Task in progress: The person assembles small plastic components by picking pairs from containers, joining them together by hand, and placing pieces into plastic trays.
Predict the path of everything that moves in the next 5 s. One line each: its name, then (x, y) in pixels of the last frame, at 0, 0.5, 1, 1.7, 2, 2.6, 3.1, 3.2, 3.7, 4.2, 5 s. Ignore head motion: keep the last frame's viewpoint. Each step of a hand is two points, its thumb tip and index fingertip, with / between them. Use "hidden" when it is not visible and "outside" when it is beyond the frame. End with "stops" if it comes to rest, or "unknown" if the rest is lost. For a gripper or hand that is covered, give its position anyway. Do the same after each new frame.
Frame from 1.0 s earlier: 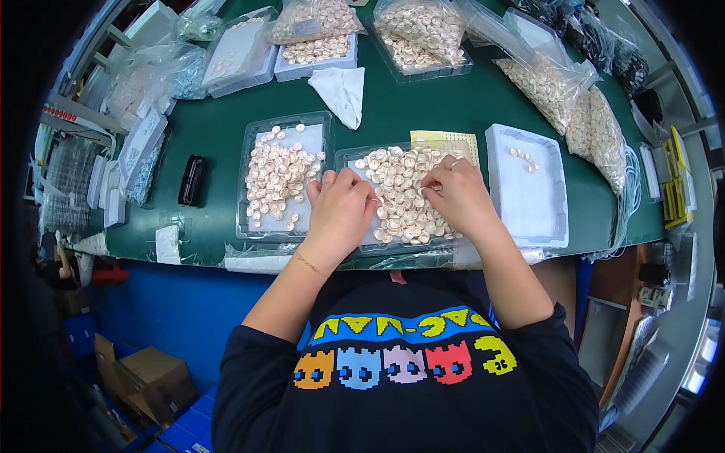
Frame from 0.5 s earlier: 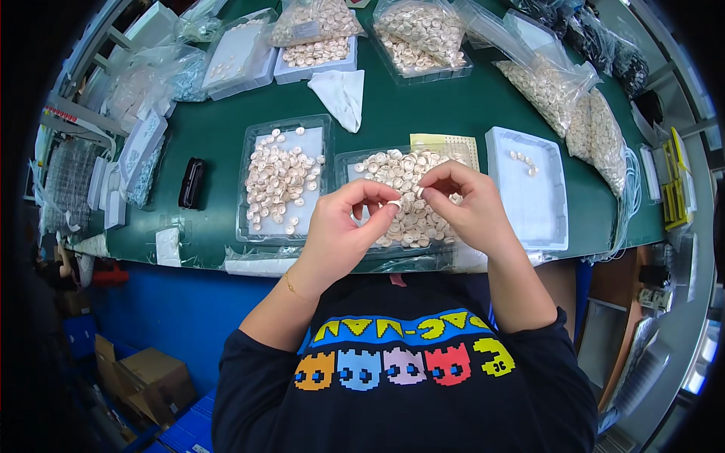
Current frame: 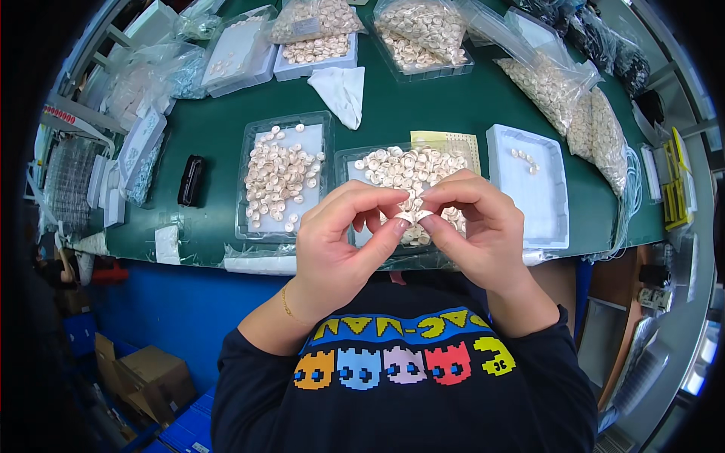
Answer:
small white earbud shell: (404, 216) (408, 223) (397, 217) (394, 208) (393, 205) (396, 217) (402, 218) (365, 197) hidden hidden hidden
small white earbud shell: (423, 215) (426, 222) (438, 218) (437, 210) (440, 203) (450, 208) hidden hidden hidden hidden hidden
small white earbud shell: hidden hidden hidden hidden hidden hidden hidden hidden hidden (388, 199) (412, 217)
small white earbud shell: hidden hidden hidden hidden hidden hidden hidden hidden hidden (416, 192) (430, 216)
left hand: (399, 223)/(403, 203) (403, 227)/(400, 212) (395, 216)/(413, 219) (390, 206)/(412, 217) (391, 207)/(411, 214) (396, 217)/(412, 218) (399, 229)/(420, 207) (362, 206)/(384, 181) (358, 213)/(357, 205) (382, 209)/(384, 201) (408, 225)/(401, 214)
right hand: (427, 221)/(425, 200) (430, 223)/(431, 203) (440, 215)/(428, 199) (440, 207)/(430, 196) (443, 203)/(432, 193) (451, 206)/(445, 194) (433, 205)/(425, 199) (435, 196)/(426, 189) (425, 201)/(422, 194) (425, 195)/(419, 186) (438, 224)/(434, 203)

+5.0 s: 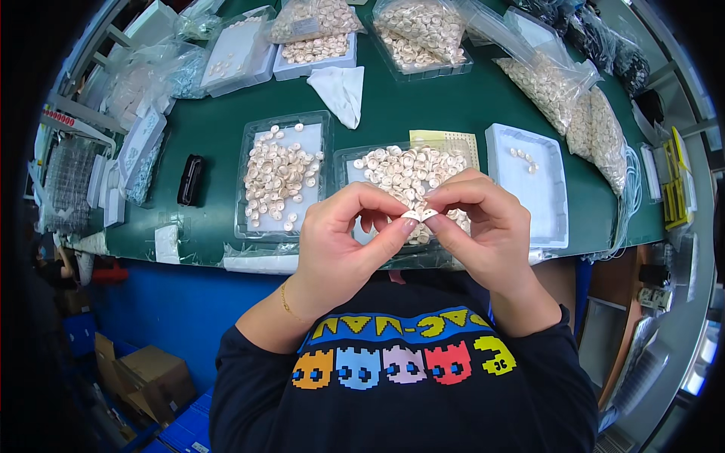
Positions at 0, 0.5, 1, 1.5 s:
right hand: (436, 222)/(432, 201) (437, 222)/(428, 206) (438, 218)/(439, 172) (436, 220)/(439, 184)

